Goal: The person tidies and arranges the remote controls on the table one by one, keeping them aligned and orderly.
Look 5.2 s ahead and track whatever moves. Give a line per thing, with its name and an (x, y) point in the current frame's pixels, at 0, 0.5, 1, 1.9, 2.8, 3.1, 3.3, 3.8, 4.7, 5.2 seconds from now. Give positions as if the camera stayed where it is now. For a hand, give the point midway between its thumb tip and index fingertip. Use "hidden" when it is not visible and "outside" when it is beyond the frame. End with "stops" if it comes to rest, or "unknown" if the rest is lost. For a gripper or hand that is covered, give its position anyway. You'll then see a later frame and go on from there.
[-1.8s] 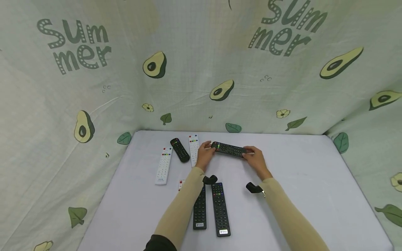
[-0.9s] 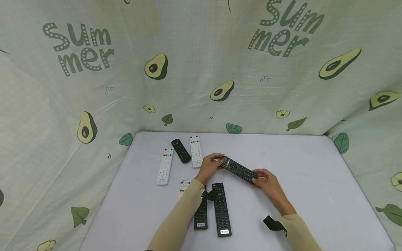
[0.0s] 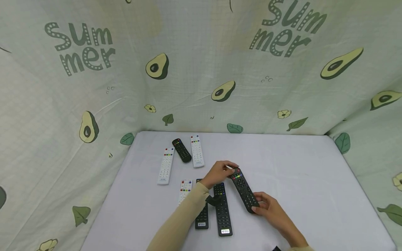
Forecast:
black rounded remote control: (244, 191) (244, 200) (243, 205) (242, 209) stops
left hand: (239, 171) (243, 178) (242, 184) (242, 188) (240, 184) (234, 179) (228, 175) (213, 166) (193, 154) (191, 149)
right hand: (254, 205) (251, 215) (250, 221) (249, 225) (252, 218) (249, 204) (245, 197) (230, 180) (207, 161) (202, 160)

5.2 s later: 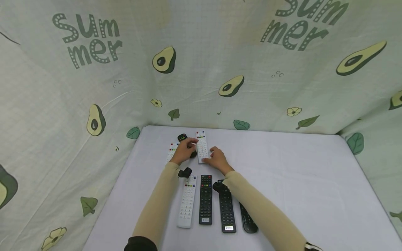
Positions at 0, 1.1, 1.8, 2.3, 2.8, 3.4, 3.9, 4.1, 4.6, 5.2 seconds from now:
white remote control: (202, 147) (206, 149) (210, 150) (210, 150) (219, 155) (238, 170) (253, 183) (259, 188) (268, 197) (272, 205)
left hand: (197, 145) (200, 136) (202, 136) (200, 133) (206, 137) (222, 149) (240, 158) (247, 162) (261, 170) (269, 177)
right hand: (208, 157) (213, 160) (218, 163) (221, 163) (232, 168) (253, 184) (267, 201) (271, 206) (278, 217) (280, 226)

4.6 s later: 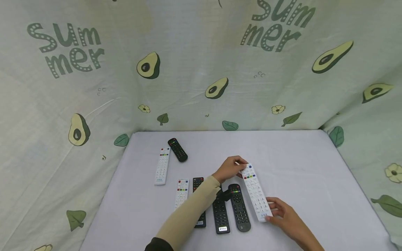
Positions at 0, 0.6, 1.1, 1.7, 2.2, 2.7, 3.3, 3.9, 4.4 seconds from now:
white remote control: (256, 192) (260, 200) (261, 202) (263, 203) (259, 204) stops
left hand: (250, 167) (257, 174) (258, 176) (259, 178) (247, 171) (221, 160) (198, 156) (182, 153) (173, 148)
right hand: (268, 212) (270, 219) (271, 221) (274, 221) (272, 206) (258, 188) (236, 176) (213, 165) (199, 160)

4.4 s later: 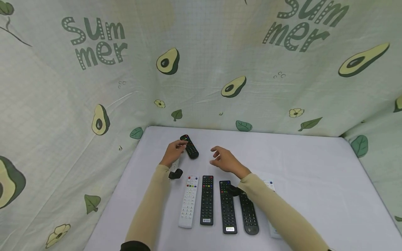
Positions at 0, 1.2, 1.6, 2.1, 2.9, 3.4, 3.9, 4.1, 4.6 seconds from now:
black rounded remote control: (190, 146) (190, 146) (190, 146) (191, 147) (194, 148) (203, 151) (222, 162) (231, 168) (250, 179)
left hand: (186, 145) (181, 137) (183, 137) (184, 138) (187, 135) (195, 135) (211, 147) (218, 151) (237, 163)
right hand: (212, 158) (198, 153) (197, 153) (197, 153) (200, 157) (211, 161) (233, 173) (243, 178) (264, 190)

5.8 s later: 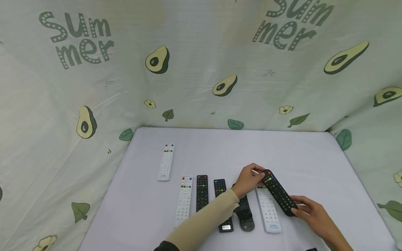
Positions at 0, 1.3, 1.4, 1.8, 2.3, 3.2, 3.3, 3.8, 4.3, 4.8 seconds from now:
black rounded remote control: (279, 193) (290, 199) stops
left hand: (269, 175) (284, 178) (284, 178) (286, 180) (279, 175) (226, 156) (219, 155) (189, 151) (168, 148) (158, 146)
right hand: (294, 206) (298, 215) (298, 216) (300, 215) (303, 210) (291, 188) (288, 186) (261, 180) (227, 180) (191, 180)

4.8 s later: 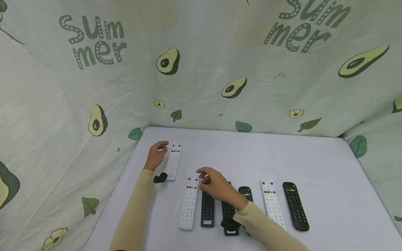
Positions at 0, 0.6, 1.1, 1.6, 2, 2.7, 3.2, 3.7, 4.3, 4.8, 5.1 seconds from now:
white remote control: (173, 162) (173, 162) (173, 162) (173, 162) (173, 162) (171, 164) (169, 164) (171, 165) (187, 161) (207, 164) (220, 167)
left hand: (167, 146) (170, 144) (173, 143) (176, 145) (175, 146) (167, 149) (164, 150) (163, 149) (173, 146) (191, 146) (203, 148)
right hand: (198, 181) (176, 180) (173, 182) (173, 182) (173, 181) (172, 180) (172, 178) (176, 175) (198, 171) (222, 174) (235, 178)

